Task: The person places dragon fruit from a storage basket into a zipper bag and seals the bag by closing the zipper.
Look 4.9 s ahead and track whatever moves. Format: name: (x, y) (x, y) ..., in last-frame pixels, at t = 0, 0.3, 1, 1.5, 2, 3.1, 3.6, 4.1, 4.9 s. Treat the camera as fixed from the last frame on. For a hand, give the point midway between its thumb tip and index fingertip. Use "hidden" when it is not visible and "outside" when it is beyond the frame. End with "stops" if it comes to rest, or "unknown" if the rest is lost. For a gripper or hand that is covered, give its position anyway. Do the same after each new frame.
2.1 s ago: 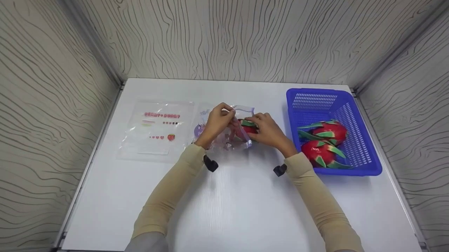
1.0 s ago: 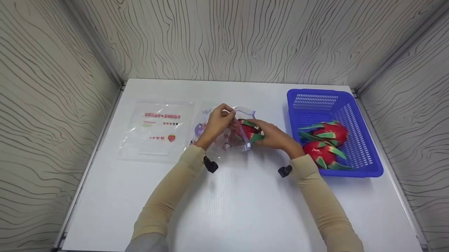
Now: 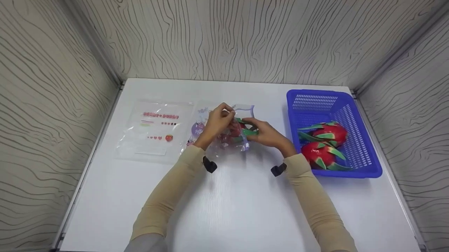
red dragon fruit: (234, 130) (229, 130) (220, 130) (218, 129) (219, 130) (223, 135) stops
right hand: (249, 135) (245, 134) (237, 132) (239, 135) (247, 139) (269, 124) (289, 119) (304, 119) (322, 123)

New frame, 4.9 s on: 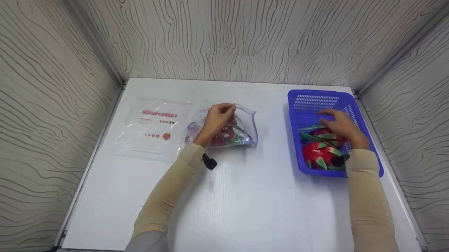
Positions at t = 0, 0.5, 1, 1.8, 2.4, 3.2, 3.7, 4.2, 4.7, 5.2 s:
red dragon fruit: (331, 135) (331, 135) (331, 135) (330, 133) (329, 132) (328, 132) (326, 131) (324, 130) (325, 129) (328, 126)
right hand: (323, 124) (332, 129) (337, 134) (337, 138) (338, 138) (337, 138) (334, 134) (330, 134) (331, 133) (333, 130)

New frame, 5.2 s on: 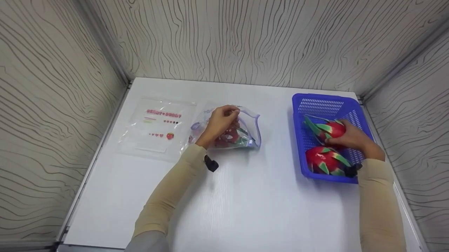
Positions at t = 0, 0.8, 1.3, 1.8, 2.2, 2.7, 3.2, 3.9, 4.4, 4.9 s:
red dragon fruit: (333, 131) (330, 125) (332, 123) (331, 120) (322, 121) (313, 122) (306, 125) (295, 128) (288, 129) (282, 130)
right hand: (337, 135) (335, 131) (337, 129) (334, 126) (326, 126) (316, 129) (310, 131) (299, 135) (293, 136) (287, 136)

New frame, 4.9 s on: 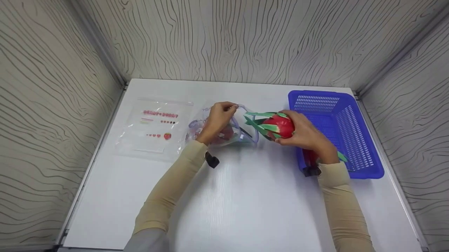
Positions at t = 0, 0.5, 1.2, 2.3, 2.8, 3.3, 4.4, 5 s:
red dragon fruit: (279, 127) (271, 126) (265, 127) (257, 122) (252, 119) (254, 115) (250, 116) (249, 116)
right hand: (283, 133) (276, 133) (268, 133) (261, 130) (256, 127) (256, 121) (252, 123) (251, 122)

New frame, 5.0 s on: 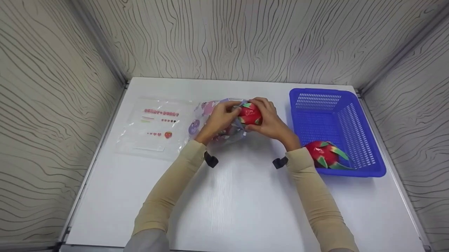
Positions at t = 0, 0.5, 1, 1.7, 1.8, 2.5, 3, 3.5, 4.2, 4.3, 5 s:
red dragon fruit: (215, 134) (215, 134) (213, 134) (210, 133) (210, 133) (204, 133) (202, 134) (200, 134) (196, 136) (195, 136) (192, 137)
red dragon fruit: (250, 114) (249, 113) (249, 113) (250, 115) (250, 115) (245, 119) (243, 118) (241, 118) (237, 120) (237, 120) hidden
right hand: (252, 120) (250, 120) (254, 118) (254, 121) (254, 122) (250, 125) (251, 123) (248, 123) (248, 126) (248, 126) (244, 129)

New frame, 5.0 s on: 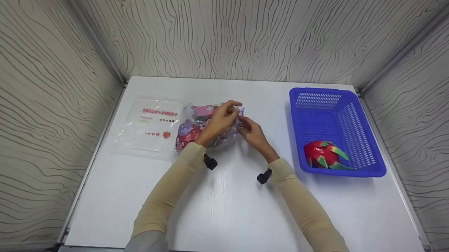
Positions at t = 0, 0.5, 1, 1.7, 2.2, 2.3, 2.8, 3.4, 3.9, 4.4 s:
patterned clear zipper bag: (210, 127) (209, 128) (211, 127) (213, 127) (212, 128) (213, 128) (213, 129) (215, 127) (219, 129) (224, 125)
red dragon fruit: (190, 137) (189, 137) (188, 135) (187, 137) (186, 138) (187, 138) (187, 139) (196, 145) (203, 150) (219, 147)
red dragon fruit: hidden hidden (224, 120) (225, 120) (225, 122) (226, 122) (224, 122) (220, 120) (214, 115) (212, 116)
left hand: (245, 114) (245, 114) (242, 109) (246, 104) (250, 112) (250, 113) (246, 114) (238, 106) (227, 96) (216, 88)
right hand: (243, 129) (243, 131) (250, 137) (243, 147) (241, 147) (242, 148) (244, 149) (250, 145) (257, 134) (267, 119)

